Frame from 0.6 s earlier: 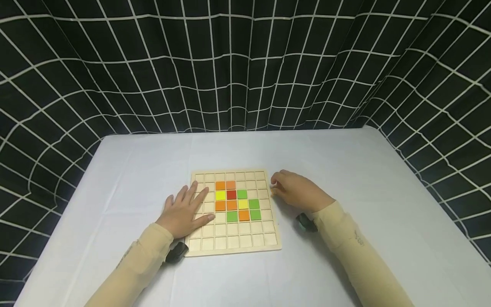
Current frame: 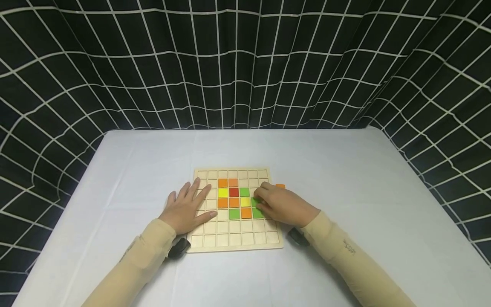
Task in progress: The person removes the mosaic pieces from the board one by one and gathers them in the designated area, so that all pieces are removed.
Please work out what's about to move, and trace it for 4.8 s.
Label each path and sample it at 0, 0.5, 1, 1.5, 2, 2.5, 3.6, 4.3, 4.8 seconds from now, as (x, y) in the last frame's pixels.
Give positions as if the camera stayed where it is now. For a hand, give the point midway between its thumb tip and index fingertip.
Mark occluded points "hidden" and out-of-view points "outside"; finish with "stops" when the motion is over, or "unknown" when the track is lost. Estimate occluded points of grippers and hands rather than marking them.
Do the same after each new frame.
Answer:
green square tile: (255, 202) (256, 201) (256, 201) (257, 201) (259, 199) (285, 191) (294, 190) stops
right hand: (261, 205) (259, 204) (258, 203) (259, 205) (261, 201) (290, 192) (301, 195) (288, 197) (267, 214)

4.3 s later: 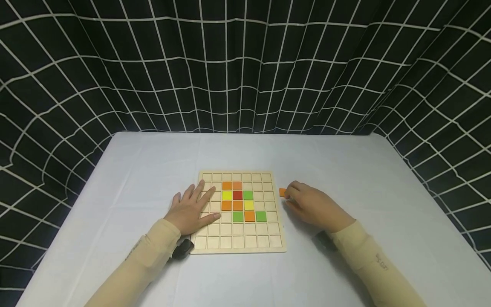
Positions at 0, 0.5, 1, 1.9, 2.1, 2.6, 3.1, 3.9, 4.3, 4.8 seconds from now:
green square tile: (261, 217) (261, 217) (261, 217) (261, 218) (261, 217) (262, 217) (273, 212) (310, 195) stops
right hand: (292, 201) (271, 217) (267, 219) (264, 220) (265, 220) (265, 221) (278, 216) (318, 200) stops

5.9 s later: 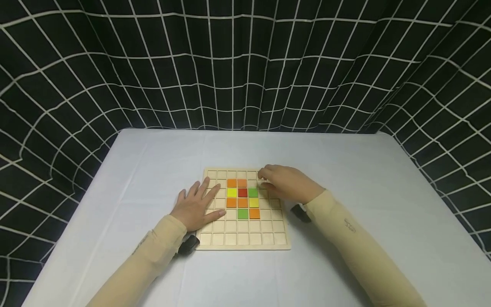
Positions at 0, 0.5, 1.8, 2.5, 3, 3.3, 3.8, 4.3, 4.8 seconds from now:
light orange square tile: (242, 182) (242, 182) (242, 185) (262, 188) (290, 201) (291, 208) stops
right hand: (265, 184) (247, 183) (245, 188) (268, 192) (298, 205) (298, 213) (298, 215) (295, 201) (266, 187)

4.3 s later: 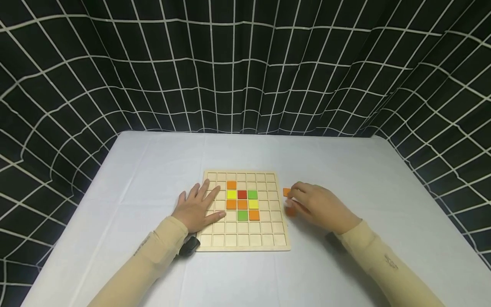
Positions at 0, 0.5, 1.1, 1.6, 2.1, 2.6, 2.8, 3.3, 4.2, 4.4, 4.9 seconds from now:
orange square tile: (232, 185) (232, 185) (232, 185) (231, 187) (232, 186) (264, 184) (283, 191) (305, 207) (305, 212) stops
right hand: (295, 202) (265, 189) (233, 185) (235, 190) (233, 189) (267, 189) (288, 196) (311, 211) (312, 217) (310, 212) (295, 188)

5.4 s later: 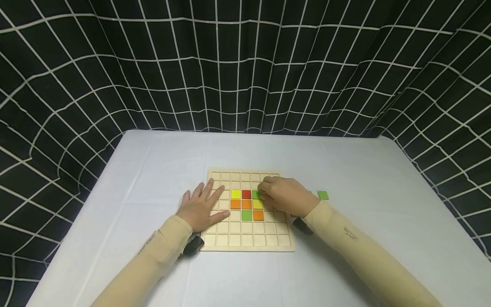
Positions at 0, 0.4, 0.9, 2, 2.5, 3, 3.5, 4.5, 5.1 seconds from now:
green square tile: (257, 194) (256, 194) (257, 196) (305, 197) (325, 210) (327, 213) stops
right hand: (266, 196) (260, 193) (261, 199) (309, 203) (333, 215) (334, 217) (325, 213) (266, 218) (263, 220)

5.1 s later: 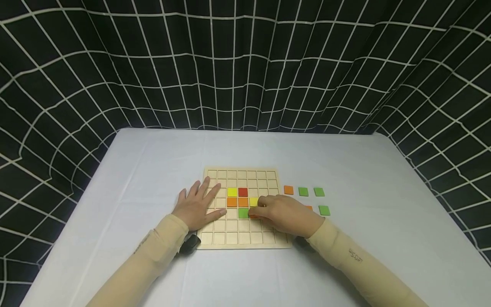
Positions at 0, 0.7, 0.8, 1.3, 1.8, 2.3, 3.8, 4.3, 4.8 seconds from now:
orange square tile: (254, 214) (254, 215) (255, 215) (258, 214) (271, 213) (296, 222) hidden (295, 229) hidden
right hand: (259, 218) (261, 220) (261, 220) (259, 217) (275, 214) (302, 227) (293, 226) (267, 209) (260, 204)

